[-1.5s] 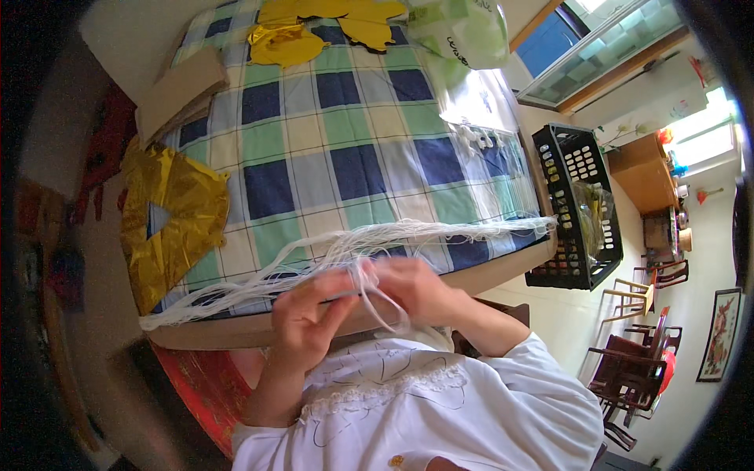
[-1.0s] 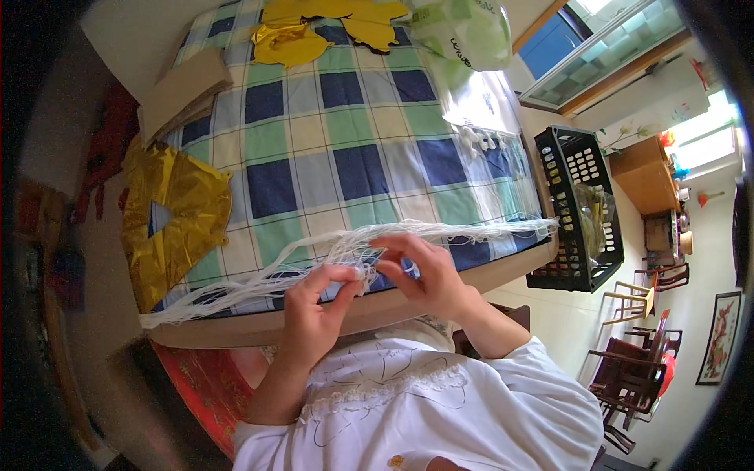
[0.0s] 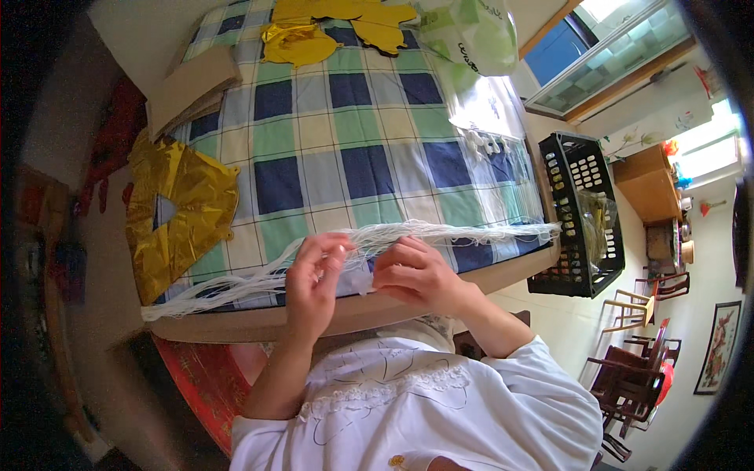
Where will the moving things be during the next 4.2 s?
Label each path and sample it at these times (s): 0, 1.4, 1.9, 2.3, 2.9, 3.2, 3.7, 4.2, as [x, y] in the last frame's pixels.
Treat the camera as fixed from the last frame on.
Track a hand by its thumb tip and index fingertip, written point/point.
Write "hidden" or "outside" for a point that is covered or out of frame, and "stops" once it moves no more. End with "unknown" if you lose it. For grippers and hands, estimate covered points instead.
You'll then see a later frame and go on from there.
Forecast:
white string: [371, 286] [374, 280] [355, 256] [354, 251] [391, 261] [505, 156] [497, 164] [497, 164]
left hand: [343, 252]/[353, 248] [370, 279]/[363, 264] [350, 261]/[349, 258] [349, 259]/[346, 253] [375, 279]/[380, 270] [365, 270]/[368, 258] [390, 273]/[394, 266] [386, 266]/[385, 262]
right hand: [381, 290]/[378, 284] [373, 268]/[372, 263] [380, 268]/[368, 257] [364, 274]/[361, 266] [403, 254]/[401, 251] [503, 160]/[507, 157] [496, 187]/[495, 179] [422, 267]/[419, 254]

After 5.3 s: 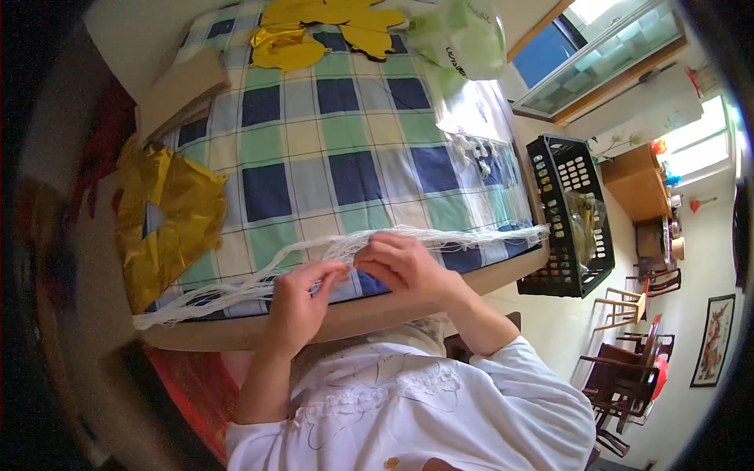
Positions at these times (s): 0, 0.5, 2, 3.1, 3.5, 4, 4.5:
white string: [351, 267] [354, 278] [344, 267] [340, 265] [381, 324] [376, 319] [349, 264]
left hand: [337, 275]/[340, 269] [346, 271]/[348, 269] [335, 272]/[338, 271] [341, 295]/[344, 286] [354, 319]/[359, 315] [355, 318]/[360, 312] [342, 281]/[347, 268]
right hand: [364, 271]/[360, 262] [364, 287]/[361, 275] [370, 308]/[359, 294] [367, 316]/[357, 311] [381, 299]/[376, 287] [384, 296]/[377, 284] [372, 286]/[361, 277]

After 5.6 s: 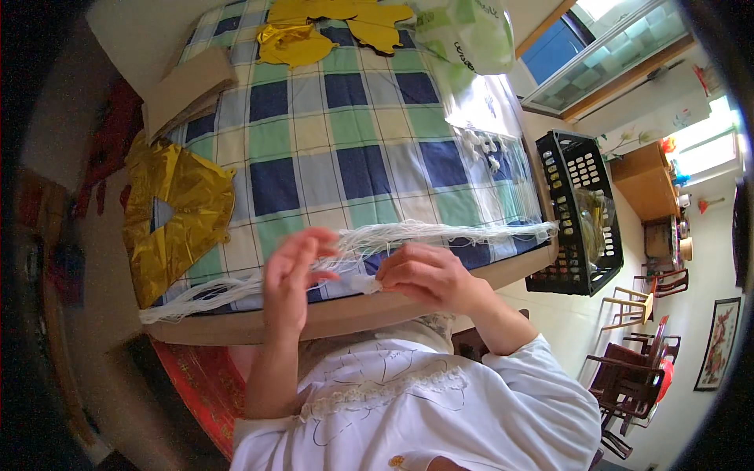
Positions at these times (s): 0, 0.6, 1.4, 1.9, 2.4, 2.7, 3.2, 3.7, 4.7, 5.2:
white string: [370, 284] [369, 281] [515, 171] [509, 149] [507, 154] [504, 154] hidden hidden hidden hidden
white string: hidden hidden hidden hidden hidden hidden hidden [397, 248] [324, 231] [242, 291]
long bundle of white strings: [355, 240] [355, 240] [355, 240] [355, 240] [355, 240] [355, 240] [355, 240] [386, 234] [365, 232] [361, 227]
left hand: [332, 254]/[338, 246] [370, 299]/[379, 291] [354, 276]/[349, 271] [349, 277]/[344, 274] [351, 276]/[345, 272] [351, 276]/[347, 273] [364, 276]/[365, 268] [377, 250]/[380, 242] [204, 267]/[211, 242] [105, 336]/[112, 315]
right hand: [389, 286]/[388, 281] [373, 275]/[369, 277] [512, 157]/[511, 155] [509, 147]/[513, 145] [517, 158]/[514, 147] [507, 156]/[509, 152] [503, 174]/[503, 167] [429, 238]/[426, 235] [395, 199]/[374, 180] [436, 267]/[420, 187]

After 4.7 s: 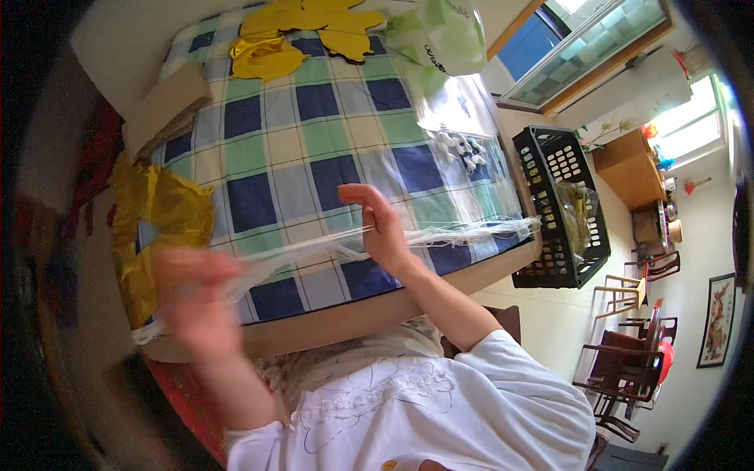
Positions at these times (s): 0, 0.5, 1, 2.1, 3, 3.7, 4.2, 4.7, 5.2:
white string: [295, 247] [224, 310] [325, 328] [336, 300] [340, 326] [314, 276] [305, 271] [337, 301] [347, 291]
left hand: [185, 290]/[187, 267] [100, 361]/[105, 341] [318, 342]/[324, 342] [325, 313]/[327, 310] [330, 319]/[335, 315] [313, 290]/[312, 286] [320, 302]/[322, 291] [348, 320]/[346, 313] [339, 288]/[347, 283]
right hand: [368, 207]/[346, 191] [410, 274]/[387, 196] [347, 264]/[339, 257] [347, 309]/[340, 294] [348, 285]/[335, 271] [345, 320]/[339, 312] [348, 322]/[338, 317] [352, 290]/[344, 286] [352, 304]/[331, 284]

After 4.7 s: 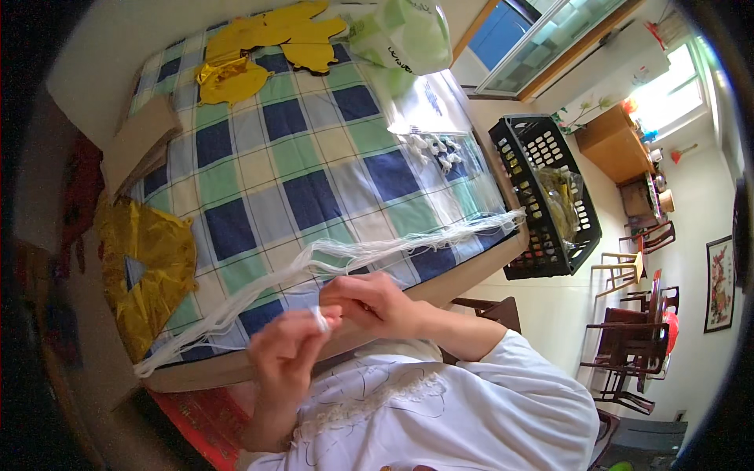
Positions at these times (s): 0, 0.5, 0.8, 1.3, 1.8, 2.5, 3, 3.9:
white string: [320, 319] [331, 308] [335, 302] [327, 316] [337, 307] [446, 175] [451, 177] hidden
left hand: [332, 337]/[330, 331] [323, 306]/[329, 300] [337, 309]/[339, 304] [311, 301]/[306, 295] [327, 302]/[335, 298] [333, 297]/[332, 289] [327, 310]/[327, 304] [238, 251]/[224, 235]
right hand: [336, 306]/[327, 303] [337, 320]/[313, 304] [353, 314]/[335, 296] [349, 323]/[343, 316] [358, 309]/[355, 302] [442, 177]/[444, 176] [445, 179]/[448, 173] [377, 247]/[376, 235]

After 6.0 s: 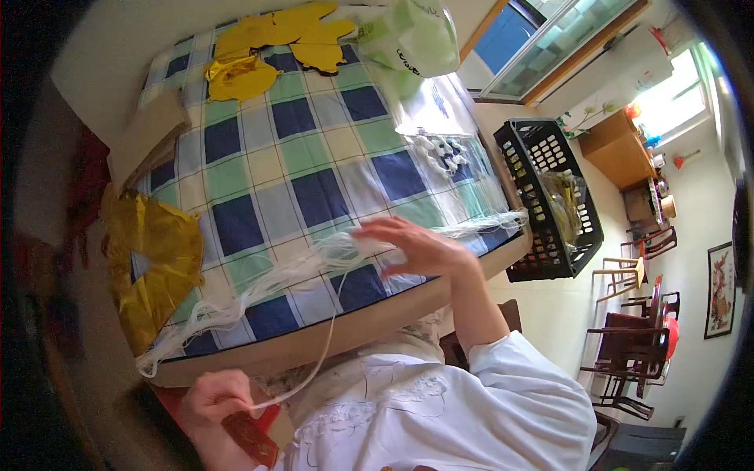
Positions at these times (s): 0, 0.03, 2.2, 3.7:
white string: [309, 374] [300, 371] [138, 329] [310, 329]
left hand: [247, 403]/[245, 411] [244, 394]/[246, 403] [89, 352]/[75, 325] [315, 329]/[312, 312]
right hand: [386, 256]/[360, 233] [387, 259]/[359, 232] [338, 280]/[331, 278] [331, 299]/[327, 289]

